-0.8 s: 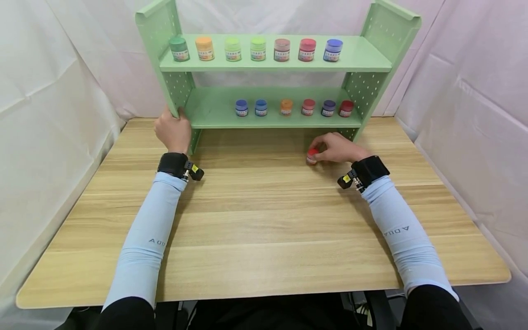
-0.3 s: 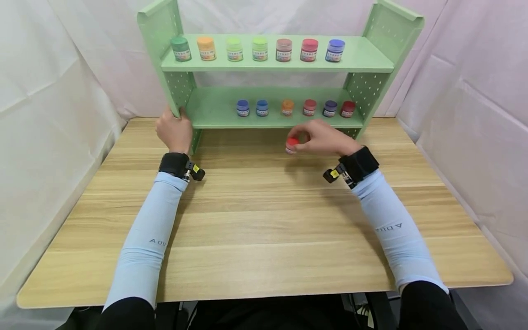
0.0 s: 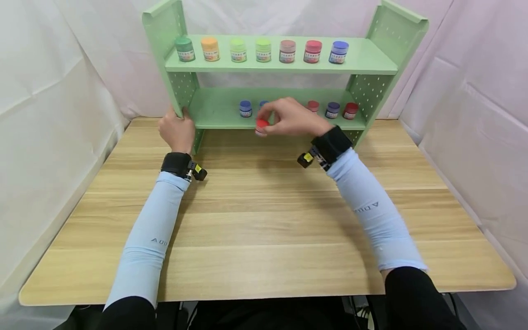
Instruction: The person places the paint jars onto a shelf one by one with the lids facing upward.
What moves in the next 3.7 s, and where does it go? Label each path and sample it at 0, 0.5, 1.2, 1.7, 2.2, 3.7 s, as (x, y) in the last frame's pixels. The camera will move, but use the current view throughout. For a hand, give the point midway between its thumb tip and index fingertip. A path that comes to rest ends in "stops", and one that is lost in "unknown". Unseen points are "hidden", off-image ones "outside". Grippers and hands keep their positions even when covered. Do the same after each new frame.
small paint jar with red lid: (262, 127) (230, 110) stops
left hand: (181, 110) (181, 111) (181, 104) (182, 108) (181, 111) (170, 89)
right hand: (260, 125) (226, 106) (221, 105) (223, 96) (251, 123) (296, 149)

